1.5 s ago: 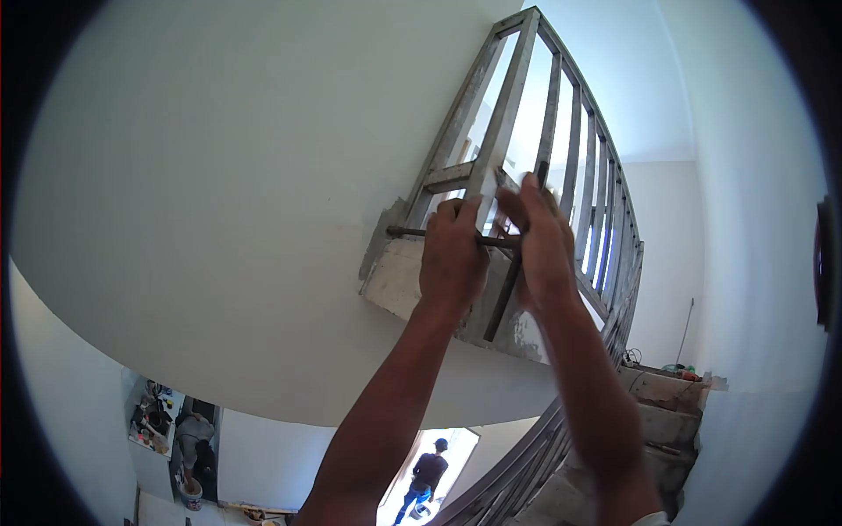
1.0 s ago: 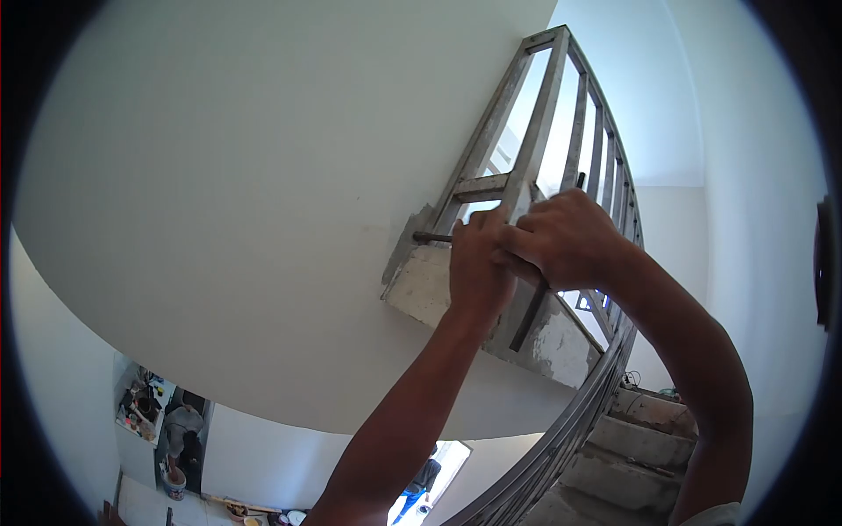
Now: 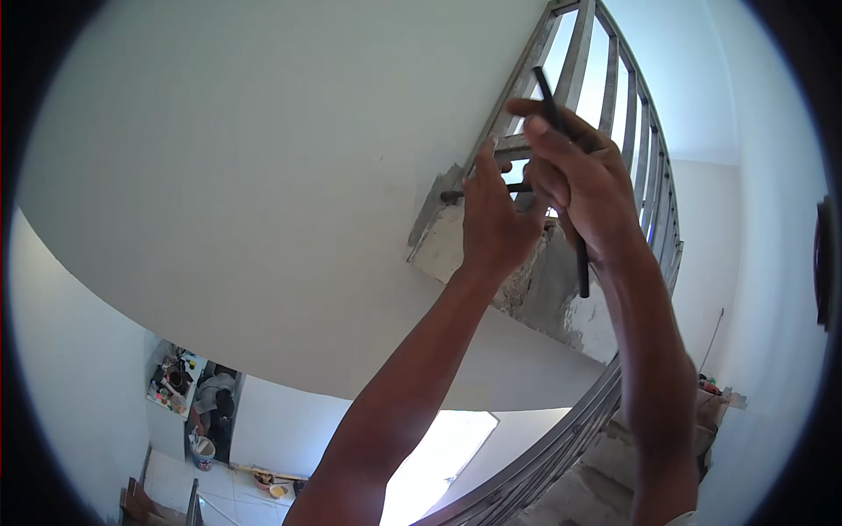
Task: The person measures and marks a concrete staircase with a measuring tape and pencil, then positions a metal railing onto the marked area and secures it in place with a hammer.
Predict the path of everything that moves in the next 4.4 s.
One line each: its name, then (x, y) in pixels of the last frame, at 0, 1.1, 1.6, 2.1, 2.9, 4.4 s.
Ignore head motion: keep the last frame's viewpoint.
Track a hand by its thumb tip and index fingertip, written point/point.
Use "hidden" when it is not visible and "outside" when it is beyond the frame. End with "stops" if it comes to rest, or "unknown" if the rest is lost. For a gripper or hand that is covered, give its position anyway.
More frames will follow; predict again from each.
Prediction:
black T-handle socket wrench: (530, 188) (548, 165) (536, 173) (530, 176) (523, 162) (546, 173)
left hand: (540, 191)/(499, 146) (528, 180)/(521, 159) (522, 178)/(518, 165) (523, 180)/(518, 173) (542, 200)/(469, 136) (543, 211)/(507, 158)
right hand: (529, 128)/(510, 123) (573, 75)/(531, 75) (561, 126)/(519, 118) (571, 164)/(521, 152) (566, 117)/(565, 109) (578, 138)/(529, 124)

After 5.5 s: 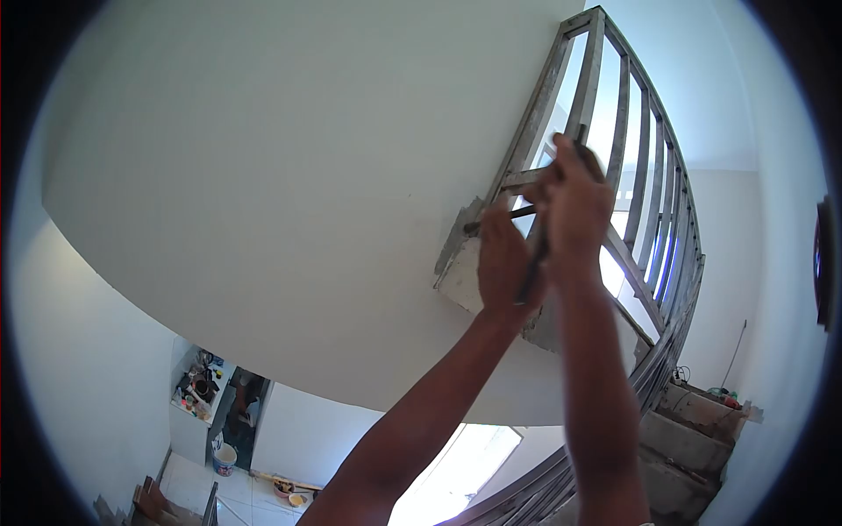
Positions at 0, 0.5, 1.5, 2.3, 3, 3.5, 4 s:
black T-handle socket wrench: (530, 210) (571, 214) (555, 218) (545, 226) (575, 207) (558, 206) (540, 216)
left hand: (557, 229)/(514, 202) (556, 228)/(544, 206) (557, 230)/(533, 208) (560, 246)/(518, 210) (568, 245)/(534, 183) (555, 249)/(524, 189) (555, 252)/(515, 195)
right hand: (561, 142)/(550, 146) (601, 150)/(573, 142) (580, 201)/(546, 183) (544, 195)/(529, 182) (629, 136)/(599, 119) (572, 137)/(541, 135) (559, 190)/(527, 177)

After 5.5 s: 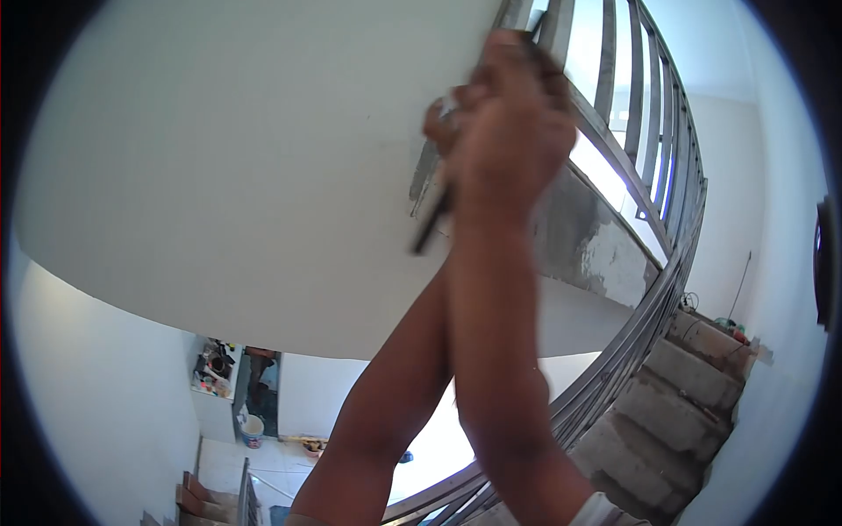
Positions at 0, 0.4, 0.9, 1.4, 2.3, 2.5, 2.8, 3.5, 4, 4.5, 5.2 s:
black T-handle socket wrench: (474, 138) (545, 109) (531, 107) (516, 113) (505, 117) (525, 116) (506, 134) (552, 105) (543, 117) (526, 122) (515, 134)
left hand: (545, 142)/(473, 111) (549, 108)/(497, 84) (532, 123)/(513, 109) (544, 136)/(502, 120) (569, 133)/(515, 88) (561, 127)/(508, 84) (548, 126)/(523, 90) (550, 108)/(545, 94) (546, 113)/(538, 106) (549, 140)/(517, 102) (657, 93)/(608, 86)
right hand: (498, 38)/(499, 49) outside/(560, 1) (539, 13)/(497, 22) (560, 109)/(500, 94) (482, 115)/(499, 128) (516, 47)/(505, 78) (575, 43)/(544, 54) (562, 23)/(525, 60) (560, 91)/(535, 112) (545, 110)/(524, 129) (594, 68)/(556, 72)

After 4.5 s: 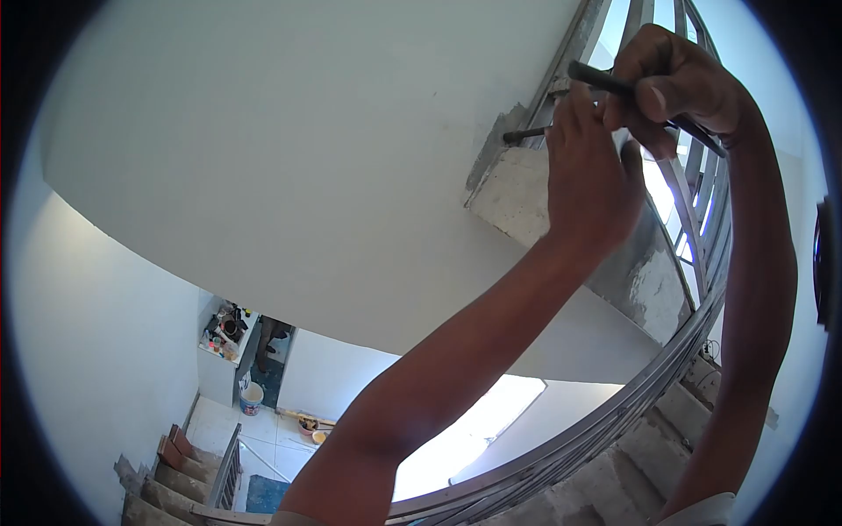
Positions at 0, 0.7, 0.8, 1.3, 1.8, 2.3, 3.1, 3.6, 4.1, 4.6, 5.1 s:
black T-handle socket wrench: (618, 118) (608, 128) (604, 121) (672, 108) (626, 91) (623, 90) (576, 107) (629, 154) (634, 125) (634, 95) (628, 82)
left hand: (632, 146)/(604, 100) (749, 115)/(697, 101) (747, 70)/(702, 89) (671, 212)/(646, 89) (654, 198)/(600, 87) (647, 202)/(603, 92) (719, 58)/(529, 8) (733, 101)/(682, 97) (642, 172)/(601, 93) (635, 162)/(597, 80) (627, 172)/(569, 86)
right hand: (658, 102)/(620, 124) (691, 77)/(655, 72) (695, 69)/(656, 63) (714, 35)/(680, 45) outside/(627, 44) outside/(633, 38) (610, 26)/(587, 71) (702, 83)/(667, 71) (699, 69)/(669, 73) (692, 31)/(668, 31) outside

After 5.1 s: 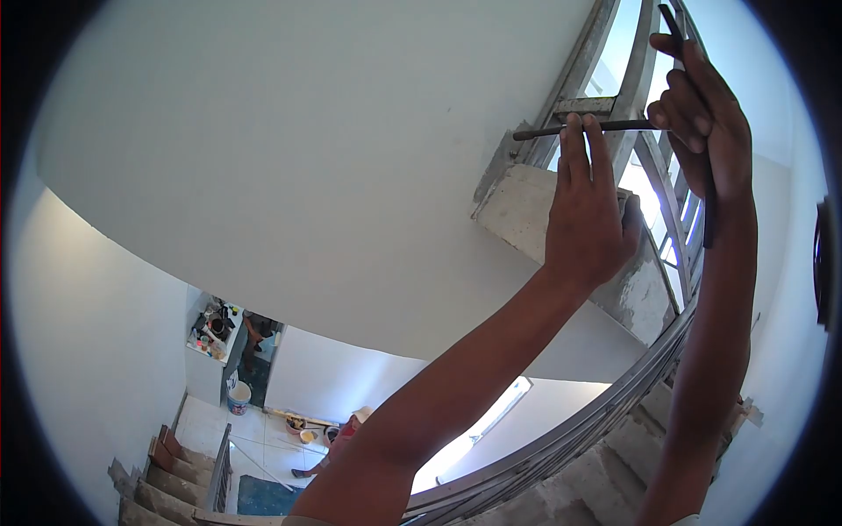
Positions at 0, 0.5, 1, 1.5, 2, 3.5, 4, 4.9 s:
black T-handle socket wrench: (638, 125) (624, 139) (598, 152) (587, 158) (628, 187) (627, 143) (616, 149) (617, 171)
left hand: (627, 199)/(584, 121) (629, 206)/(580, 131) (631, 214)/(565, 130) (729, 137)/(643, 57) (690, 111)/(667, 104) (630, 220)/(580, 138) (631, 223)/(583, 143) (634, 228)/(591, 154)
right hand: (698, 51)/(651, 39) (675, 59)/(622, 60) (658, 142)/(611, 150) (631, 98)/(619, 90) (687, 120)/(667, 115) (673, 76)/(610, 70) (652, 124)/(592, 115) (614, 190)/(593, 174)

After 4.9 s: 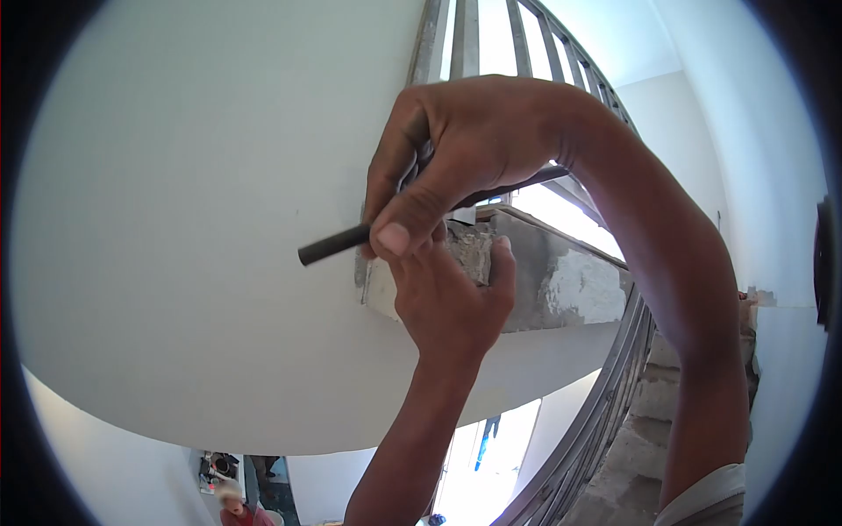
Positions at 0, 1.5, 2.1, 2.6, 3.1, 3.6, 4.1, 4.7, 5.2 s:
black T-handle socket wrench: (428, 210) (472, 160) (642, 84) (459, 146) (418, 176) (428, 195) (447, 183) (451, 165) (462, 182)
left hand: (499, 248)/(410, 201) (433, 44)/(446, 97) (348, 327)/(315, 295) (362, 216)/(372, 175) (373, 233)/(385, 202) (344, 311)/(302, 263) (346, 169)/(326, 129) (570, 223)/(427, 174) (561, 278)/(417, 181)
right hand: (379, 259)/(385, 238) (494, 93)/(450, 109) (710, 11)/outside (461, 16)/(427, 75) (374, 98)/(383, 139) (391, 206)/(410, 205) (375, 176)/(393, 197) (394, 116)/(380, 132) (426, 97)/(424, 96)

